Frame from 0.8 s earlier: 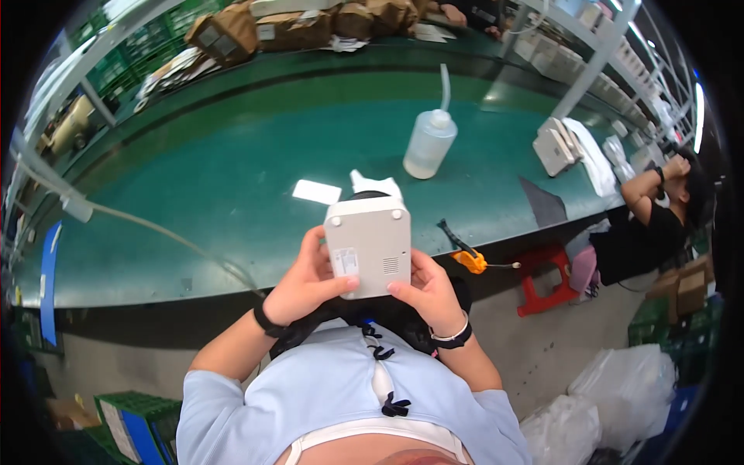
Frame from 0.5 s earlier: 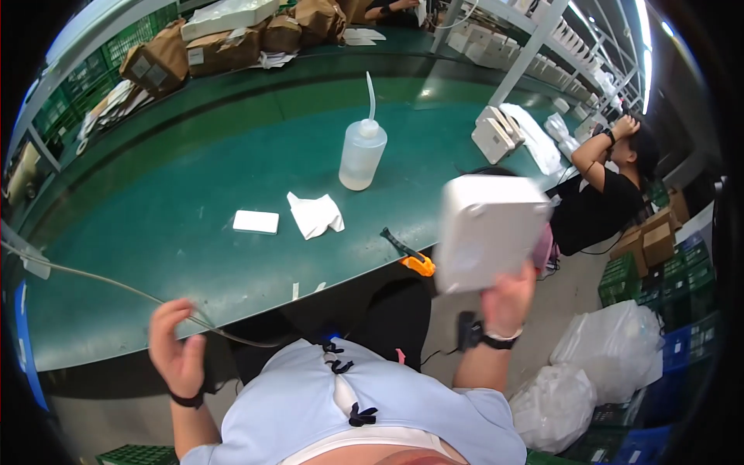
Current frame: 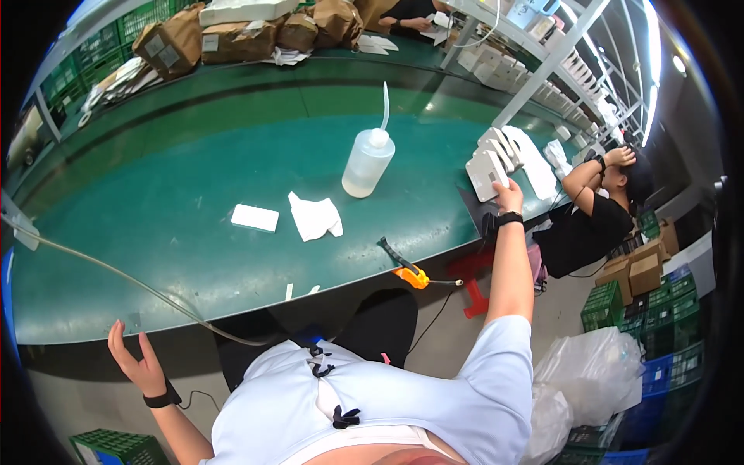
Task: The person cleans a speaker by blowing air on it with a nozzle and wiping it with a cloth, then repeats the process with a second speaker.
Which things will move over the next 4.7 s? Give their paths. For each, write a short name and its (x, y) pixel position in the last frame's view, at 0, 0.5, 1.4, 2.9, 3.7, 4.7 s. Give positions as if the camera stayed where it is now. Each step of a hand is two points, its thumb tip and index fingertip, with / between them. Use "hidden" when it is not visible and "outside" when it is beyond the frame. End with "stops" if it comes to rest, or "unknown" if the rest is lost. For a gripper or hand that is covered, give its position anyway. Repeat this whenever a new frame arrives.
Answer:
left hand: (135, 337)/(117, 324) (114, 323)/(98, 315) (117, 292)/(113, 287) (135, 290)/(124, 282) stops
right hand: (492, 180)/(499, 176) (471, 221)/(475, 214) (459, 241)/(455, 227) stops

